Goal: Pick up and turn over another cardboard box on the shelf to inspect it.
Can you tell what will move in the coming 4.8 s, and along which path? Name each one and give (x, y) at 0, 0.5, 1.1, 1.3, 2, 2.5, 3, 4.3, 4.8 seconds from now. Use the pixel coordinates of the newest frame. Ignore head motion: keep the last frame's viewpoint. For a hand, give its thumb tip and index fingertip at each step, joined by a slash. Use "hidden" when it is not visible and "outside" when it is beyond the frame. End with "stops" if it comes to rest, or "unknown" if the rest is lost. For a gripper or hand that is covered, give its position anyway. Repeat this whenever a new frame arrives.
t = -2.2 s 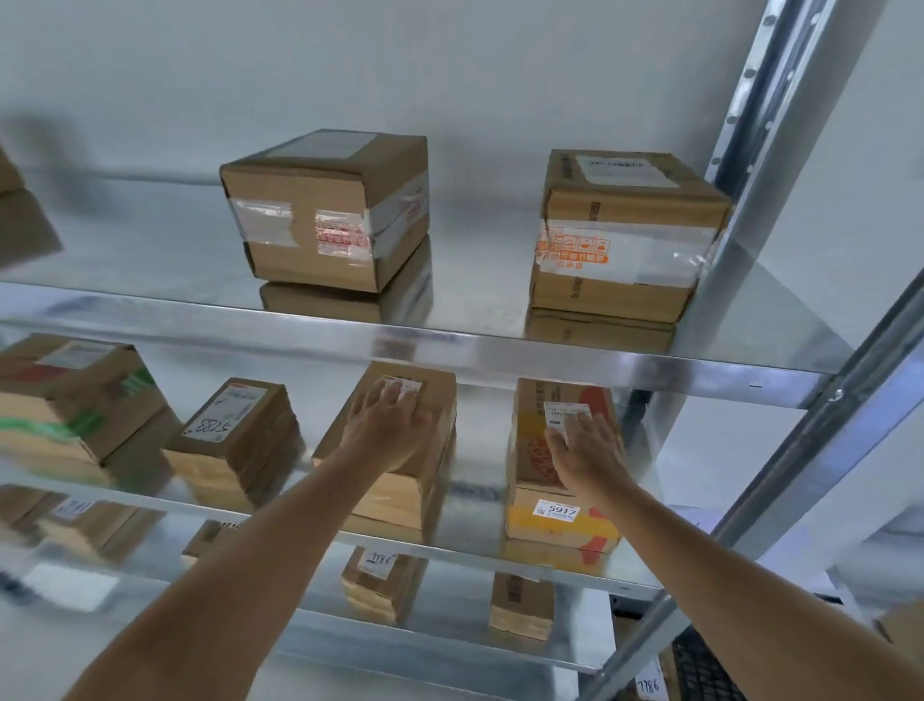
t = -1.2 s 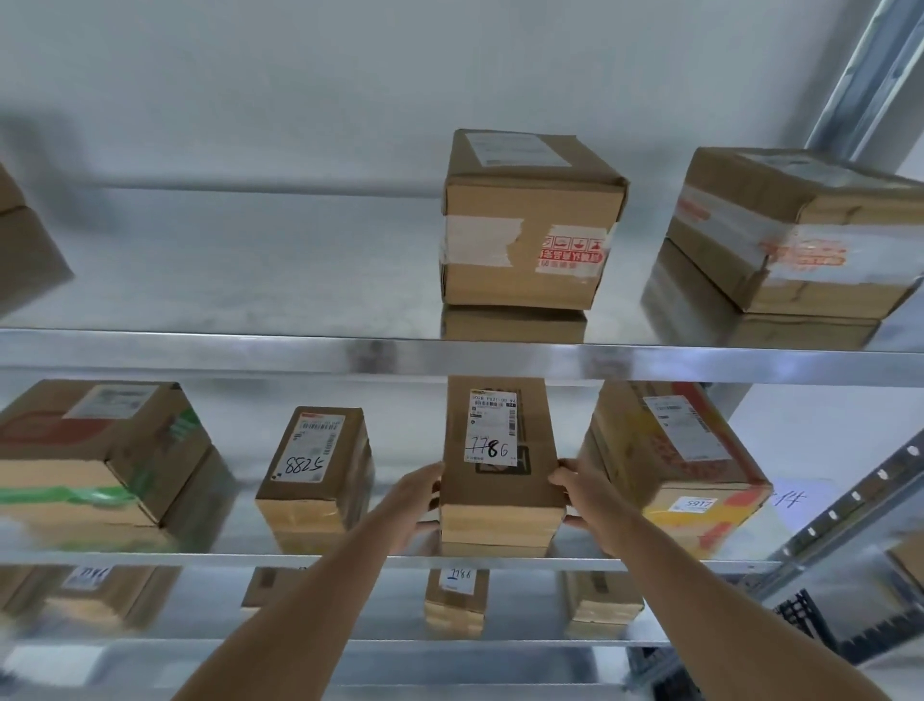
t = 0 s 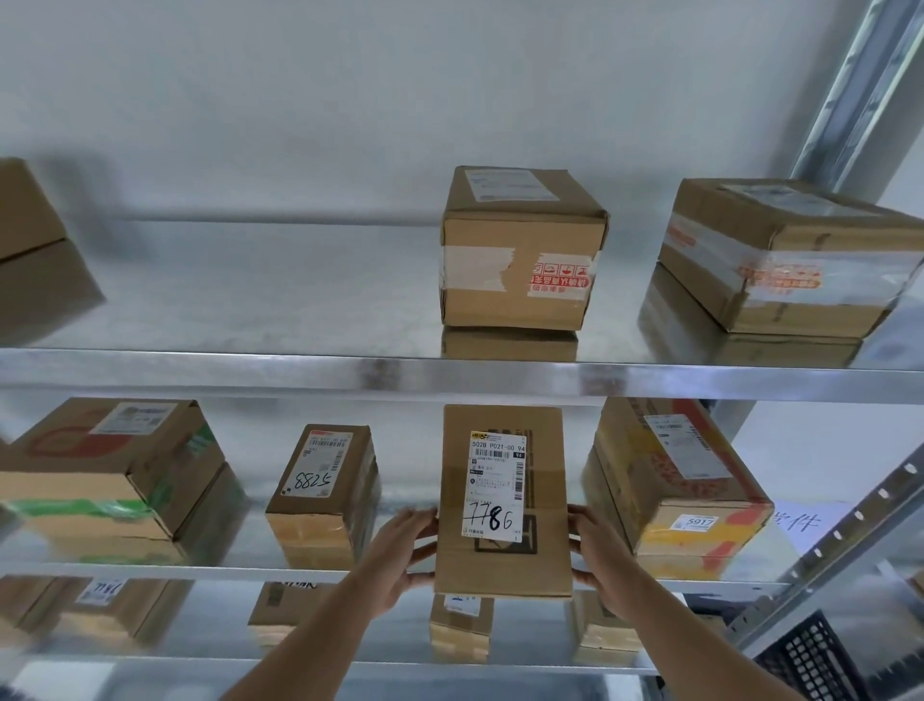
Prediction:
left hand: (447, 511)/(445, 524) (473, 547)/(449, 535) (465, 495)/(469, 492) (467, 494)/(474, 492) (463, 496)/(464, 495) (463, 503)/(460, 488) (442, 498)/(460, 492) (467, 498)/(469, 492) (462, 487)/(471, 488)
right hand: (574, 521)/(550, 517) (562, 511)/(559, 512) (569, 497)/(552, 501) (568, 502)/(547, 499) (556, 503)/(538, 497) (556, 498)/(552, 509) (590, 479)/(568, 484) (561, 490)/(559, 490) (566, 488)/(548, 487)

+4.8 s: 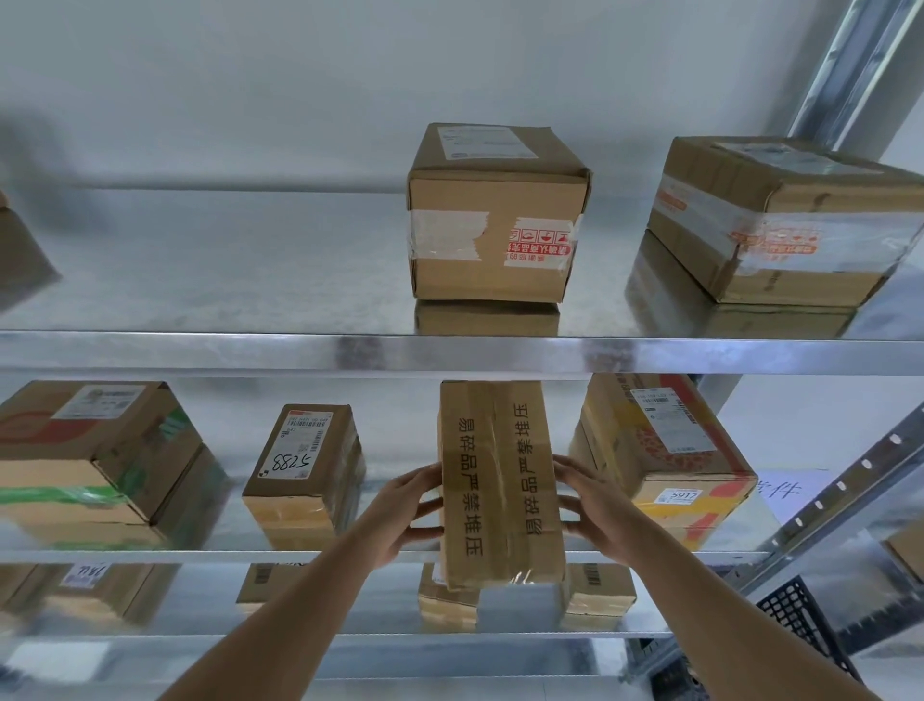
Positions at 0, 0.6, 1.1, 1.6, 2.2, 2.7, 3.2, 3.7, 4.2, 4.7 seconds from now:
brown cardboard box labeled 7786: (498, 483) (495, 493) (494, 474) (490, 465) (490, 468) (488, 464) (488, 460) (496, 484) stops
left hand: (444, 466)/(454, 467) (445, 470)/(460, 475) (441, 447)/(458, 453) (440, 462)/(453, 462) (434, 473)/(444, 467) (431, 463)/(450, 462) (422, 432)/(443, 440) (440, 431)/(462, 456) (439, 422)/(462, 457) (435, 417)/(458, 449)
right hand: (550, 465)/(532, 464) (544, 476)/(534, 473) (552, 454)/(537, 448) (539, 472)/(527, 462) (541, 469)/(529, 472) (539, 465)/(526, 461) (549, 435)/(527, 434) (544, 431)/(519, 458) (544, 417)/(518, 454) (545, 429)/(521, 460)

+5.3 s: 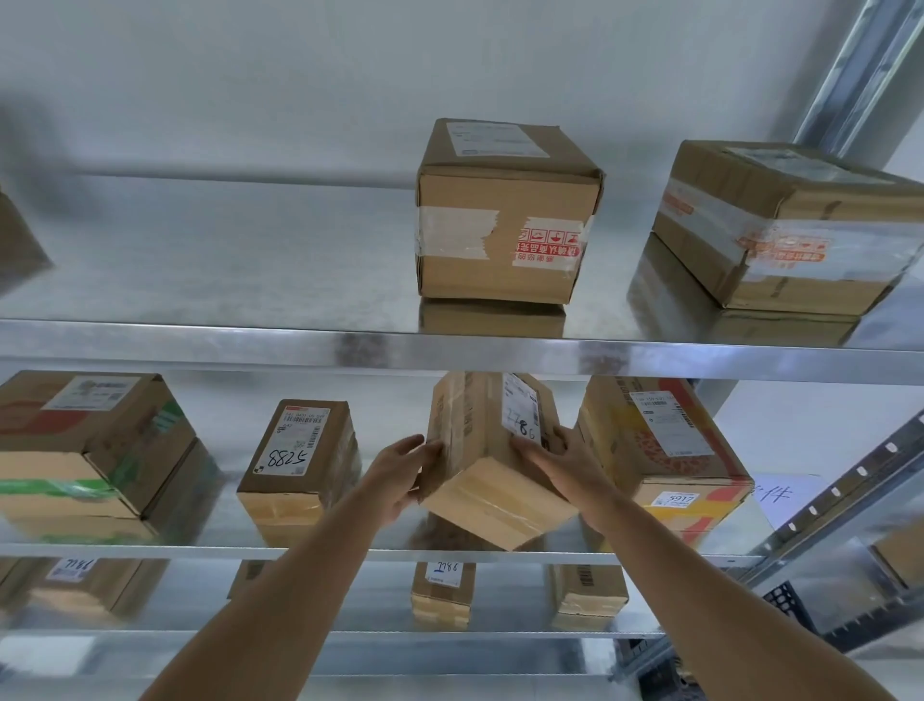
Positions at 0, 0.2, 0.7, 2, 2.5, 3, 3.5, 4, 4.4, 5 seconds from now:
brown cardboard box labeled 7786: (497, 460) (492, 459) (484, 463) (486, 464) (485, 480) (484, 484) (484, 484) (502, 479) (502, 480) (486, 487)
left hand: (442, 447)/(437, 444) (431, 453)/(436, 448) (438, 440)/(444, 479) (464, 449)/(437, 454) (457, 479)/(440, 479) (455, 483)/(441, 481) (457, 481)/(437, 481) (471, 480)/(452, 486) (451, 487)/(451, 474) (468, 466)/(449, 477)
right hand: (511, 439)/(534, 434) (500, 456)/(533, 430) (504, 467)/(519, 445) (506, 450)/(524, 456) (511, 480)/(526, 480) (509, 480)/(526, 481) (508, 478)/(528, 482) (546, 443)/(545, 470) (533, 452)/(541, 468) (504, 463)/(516, 475)

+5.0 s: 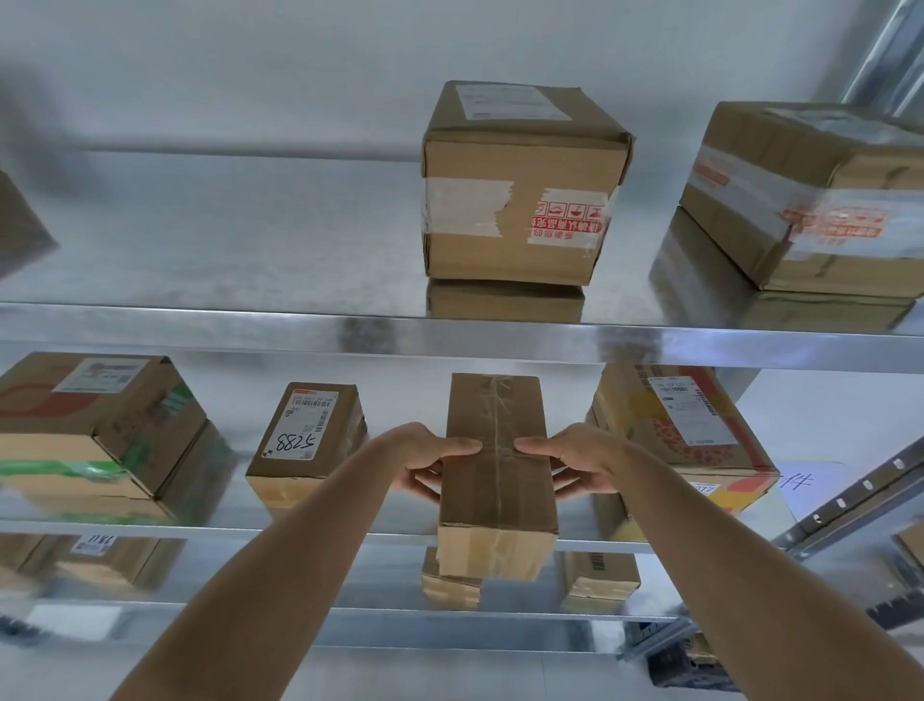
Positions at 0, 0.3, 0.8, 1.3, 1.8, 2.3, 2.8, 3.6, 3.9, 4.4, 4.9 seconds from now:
brown cardboard box labeled 7786: (497, 474) (496, 474) (497, 476) (492, 474) (518, 466) (507, 463) (499, 470) stops
left hand: (479, 452)/(459, 464) (477, 456)/(459, 461) (478, 454)/(456, 463) (470, 442)/(452, 462) (477, 443)/(475, 462) (437, 440)/(444, 424) (464, 441)/(448, 468) (465, 455)/(443, 466) (464, 458)/(449, 467) (463, 455)/(451, 466) (463, 451)/(446, 469)
right hand: (516, 450)/(528, 462) (515, 456)/(526, 463) (515, 453)/(529, 464) (506, 429)/(521, 450) (541, 409)/(542, 447) (531, 446)/(547, 456) (527, 453)/(538, 456) (518, 456)/(538, 462) stops

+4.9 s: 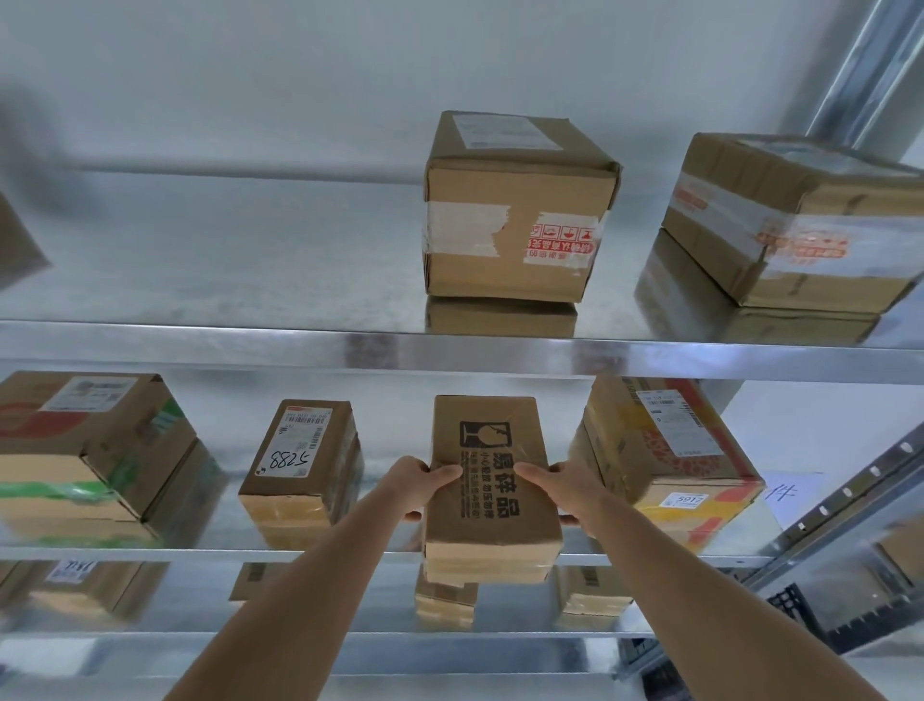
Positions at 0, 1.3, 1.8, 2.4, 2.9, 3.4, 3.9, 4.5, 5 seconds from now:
brown cardboard box labeled 7786: (491, 486) (483, 480) (478, 481) (476, 481) (477, 481) (481, 480) (489, 460) (490, 470) (487, 488)
left hand: (458, 466)/(440, 485) (466, 455)/(445, 468) (458, 460)/(440, 471) (454, 461)/(439, 469) (459, 454)/(441, 468) (461, 445)/(452, 455) (425, 391)/(441, 432) (441, 419)/(450, 452) (463, 450)/(447, 465)
right hand: (514, 465)/(529, 482) (502, 452)/(513, 464) (496, 456)/(510, 469) (495, 459)/(509, 469) (500, 440)/(508, 468) (529, 422)/(508, 457) (562, 397)/(536, 433) (541, 420)/(529, 451) (516, 452)/(529, 473)

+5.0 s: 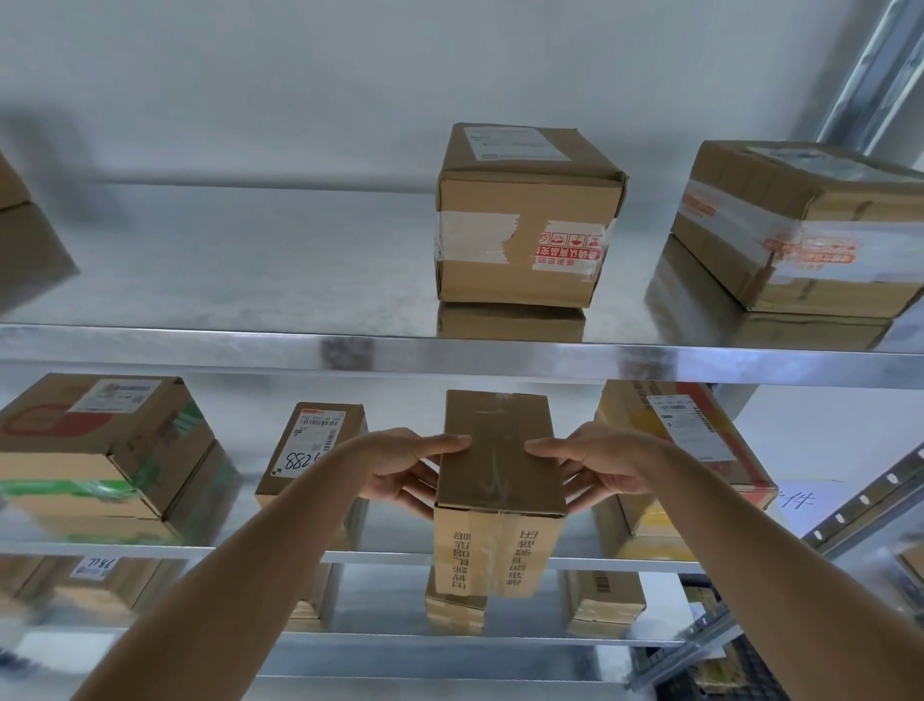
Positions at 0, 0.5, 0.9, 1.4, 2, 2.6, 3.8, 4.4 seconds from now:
brown cardboard box labeled 7786: (497, 490) (498, 489) (499, 488) (500, 490) (503, 485) (503, 461) (501, 474) (502, 474)
left hand: (473, 452)/(458, 467) (476, 461)/(464, 468) (476, 462)/(465, 466) (451, 430)/(452, 476) (435, 508)/(464, 522) (431, 447)/(461, 451) (476, 430)/(458, 461) (478, 447)/(465, 459)
right hand: (526, 455)/(539, 476) (528, 460)/(535, 472) (529, 460)/(533, 468) (562, 419)/(544, 476) (551, 505)/(523, 526) (564, 432)/(535, 449) (529, 439)/(537, 451) (527, 446)/(533, 450)

